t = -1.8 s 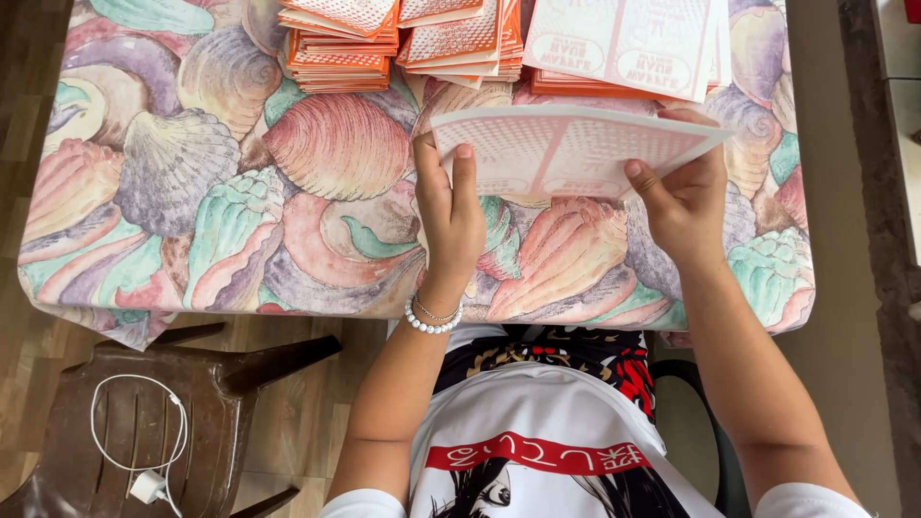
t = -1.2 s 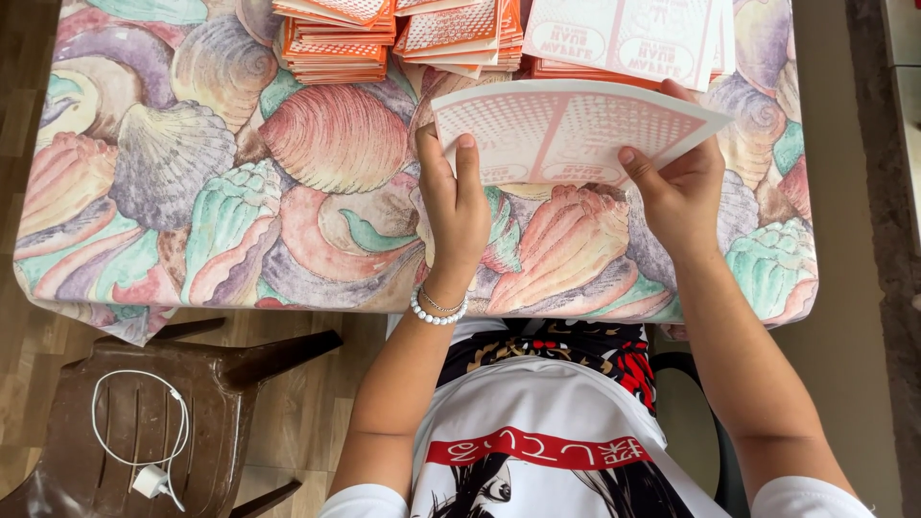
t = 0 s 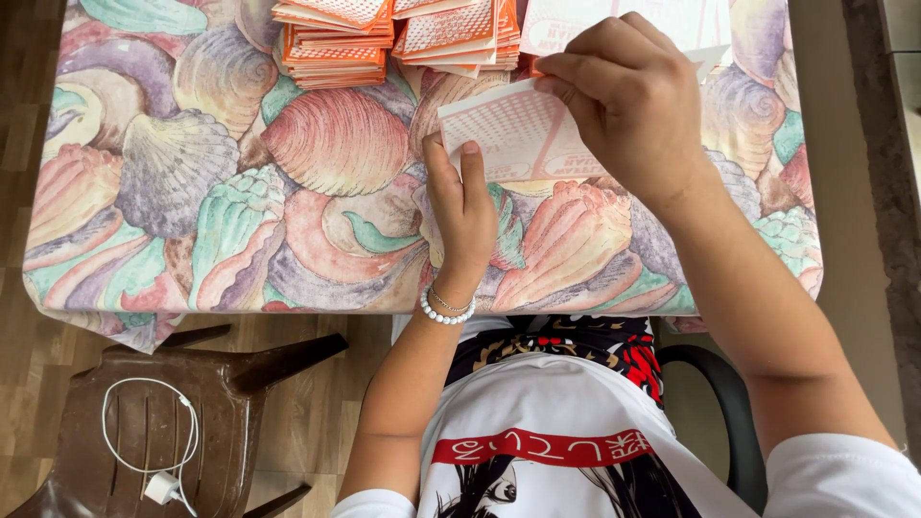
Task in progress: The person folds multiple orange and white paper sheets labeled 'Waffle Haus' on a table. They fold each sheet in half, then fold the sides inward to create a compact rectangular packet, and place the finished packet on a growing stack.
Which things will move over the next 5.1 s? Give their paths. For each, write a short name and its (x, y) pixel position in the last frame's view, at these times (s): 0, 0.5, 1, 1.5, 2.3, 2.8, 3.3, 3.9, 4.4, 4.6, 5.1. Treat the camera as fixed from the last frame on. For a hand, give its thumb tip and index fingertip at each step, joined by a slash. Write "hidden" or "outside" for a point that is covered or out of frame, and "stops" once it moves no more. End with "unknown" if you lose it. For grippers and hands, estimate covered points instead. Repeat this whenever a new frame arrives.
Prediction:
orange and white Waffle Haus paper sheet: (554, 129) (584, 266) (569, 221) (569, 221) (572, 228) (571, 228) (566, 224) (570, 223) (569, 226) (569, 227) (558, 224)
left hand: (465, 146)/(469, 138) (498, 249)/(486, 217) (474, 165)/(485, 158) (472, 176)/(491, 166) (480, 180)/(477, 189) (476, 173)/(468, 194) (466, 202)/(480, 179) (476, 178)/(477, 177) (476, 182)/(479, 183) (464, 187)/(460, 189) (483, 202)/(500, 159)
right hand: (542, 65)/(540, 64) (565, 162)/(565, 169) (532, 148)/(533, 151) (552, 158)/(548, 164) (532, 176)/(527, 173) (541, 172)/(512, 170) (540, 171)/(503, 167) (534, 169)/(545, 171) (528, 175)/(541, 171) (532, 179)/(542, 175) (561, 172)/(525, 163)

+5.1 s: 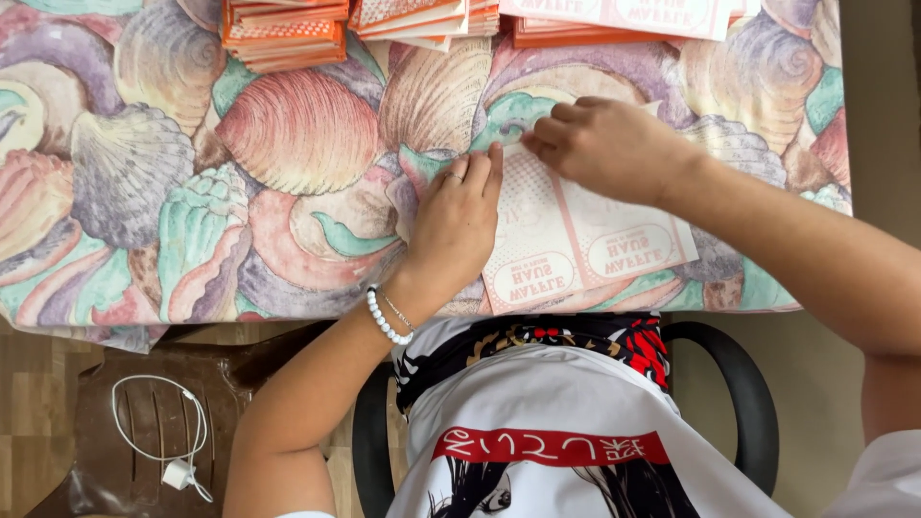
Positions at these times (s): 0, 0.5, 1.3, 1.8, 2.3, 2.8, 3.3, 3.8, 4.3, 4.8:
left hand: (481, 193)/(498, 144) (488, 198)/(505, 142) (504, 174)/(537, 127) (518, 178)/(535, 126) (520, 177)/(535, 131) (524, 159)/(555, 115) (528, 161)/(552, 119) (544, 159)/(556, 121) (547, 163)/(568, 110) (551, 123)/(571, 112)
right hand: (567, 154)/(527, 146) (554, 145)/(544, 138) (581, 136)/(561, 128) (568, 131)/(583, 129) (565, 130)/(591, 134) (596, 125)/(599, 121) (608, 112)/(614, 115) (613, 122)/(620, 106) (631, 115)/(588, 107) (752, 114)/(701, 59)

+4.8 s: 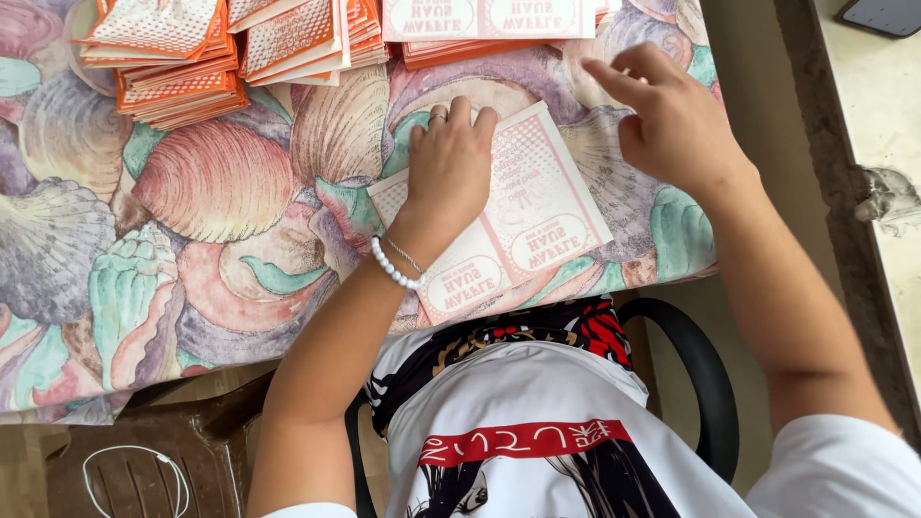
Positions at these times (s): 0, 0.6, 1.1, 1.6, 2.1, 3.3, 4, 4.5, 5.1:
orange and white Waffle Haus paper sheet: (488, 213) (528, 150) (454, 148) (468, 228) (458, 236) (473, 232) (470, 224) (469, 229) (466, 232)
left hand: (467, 142)/(485, 129) (453, 121)/(446, 116) (347, 195)/(364, 153) (360, 242)/(369, 283) (346, 220)/(306, 194) (382, 209)/(375, 168) (379, 206)/(370, 172) stops
right hand: (645, 108)/(588, 65) (676, 172)/(704, 47) (502, 150)/(525, 86) (383, 237)/(394, 110) (368, 158)/(370, 154) (386, 154)/(373, 159) (378, 169)/(382, 171) (392, 164)/(414, 158) (405, 167)/(408, 161)

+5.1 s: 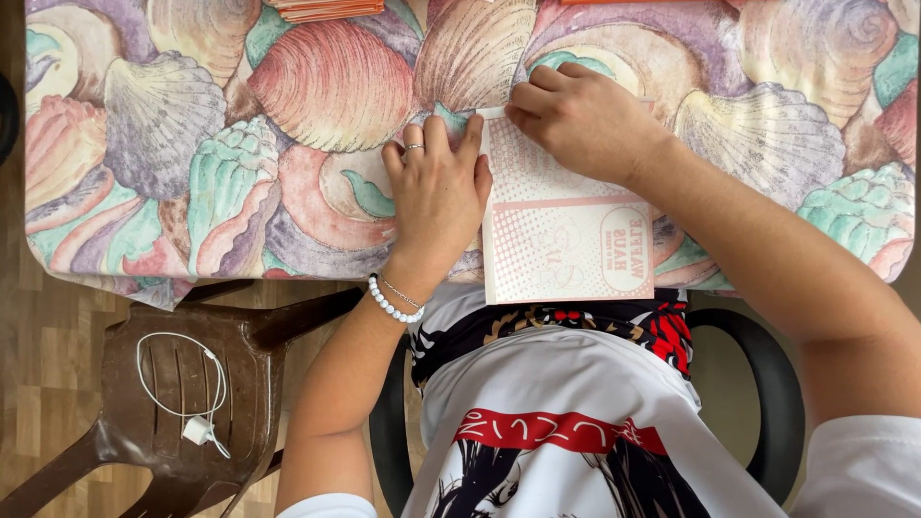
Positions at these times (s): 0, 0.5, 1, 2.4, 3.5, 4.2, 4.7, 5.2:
left hand: (481, 159)/(477, 117) (481, 159)/(474, 117) (488, 148)/(502, 81) (514, 150)/(547, 105) (528, 147)/(568, 108) (530, 154)/(579, 109) (537, 154)/(576, 109) (542, 155)/(575, 107)
right hand: (520, 118)/(523, 112) (511, 115)/(522, 116) (547, 106)/(567, 109) (607, 119)/(605, 118) (606, 115)/(618, 115) (626, 114)/(600, 108) (632, 110)/(594, 111) (687, 114)/(618, 107)

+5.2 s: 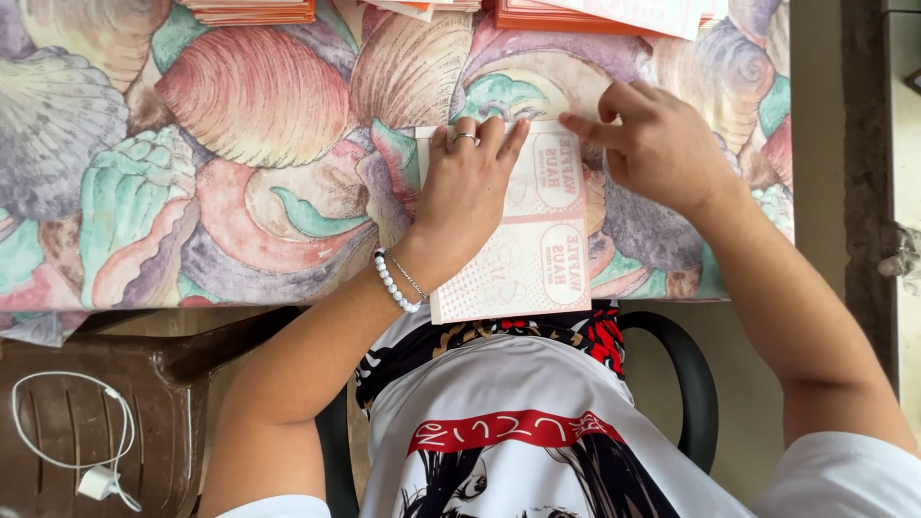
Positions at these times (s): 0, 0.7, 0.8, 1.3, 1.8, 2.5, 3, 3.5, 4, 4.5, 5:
orange and white Waffle Haus paper sheet: (507, 220) (528, 222) (528, 220) (589, 178) (590, 190) (562, 219) (547, 212) stops
left hand: (494, 167)/(525, 121) (519, 154)/(510, 112) (520, 153)/(509, 130) (433, 196)/(417, 141) (481, 204)/(474, 187) (447, 192)/(464, 184) (475, 268)/(471, 267) (479, 267)/(480, 263) (485, 270)/(486, 245) (486, 270)/(481, 238) (476, 274)/(475, 235)
right hand: (626, 131)/(564, 122) (632, 147)/(622, 90) (615, 177)/(632, 96) (624, 163)/(658, 143) (625, 168)/(660, 154) (609, 183)/(601, 177) (658, 213)/(601, 143) (544, 254)/(540, 256) (550, 259)/(543, 262) (543, 258)/(545, 264) (497, 219)/(485, 178)

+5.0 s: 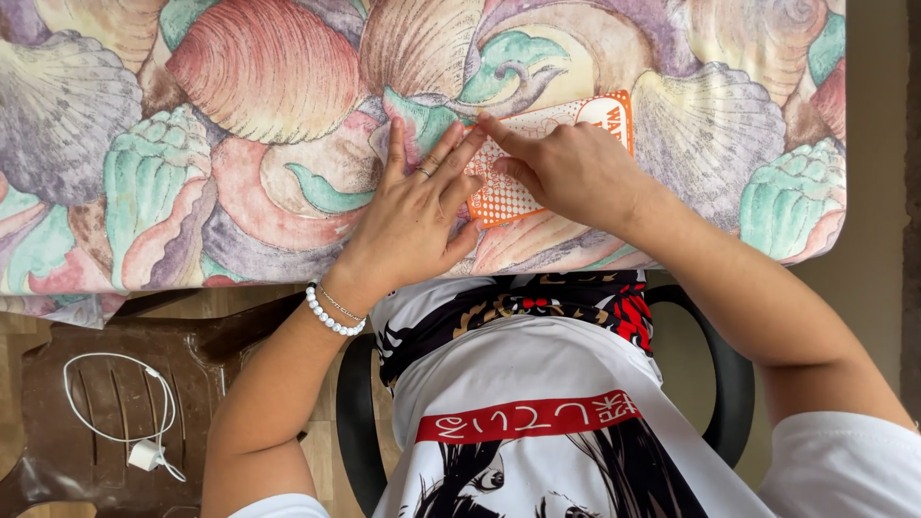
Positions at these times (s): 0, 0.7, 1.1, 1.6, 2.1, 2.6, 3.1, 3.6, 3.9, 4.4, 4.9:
left hand: (480, 226)/(478, 186) (487, 226)/(442, 157) (486, 234)/(460, 141) (483, 222)/(445, 111) (492, 225)/(469, 150) (484, 222)/(465, 148) (484, 223)/(471, 149) (486, 225)/(488, 156) (493, 236)/(483, 157) (475, 221)/(477, 154) (492, 165)/(481, 108)
right hand: (498, 165)/(486, 124) (499, 177)/(483, 130) (498, 178)/(480, 131) (497, 183)/(481, 134) (496, 180)/(484, 129) (567, 146)/(571, 101) (594, 211)/(575, 202) (607, 210)/(583, 205) (517, 189)/(501, 130) (597, 132)/(589, 104) (567, 224)/(571, 202)

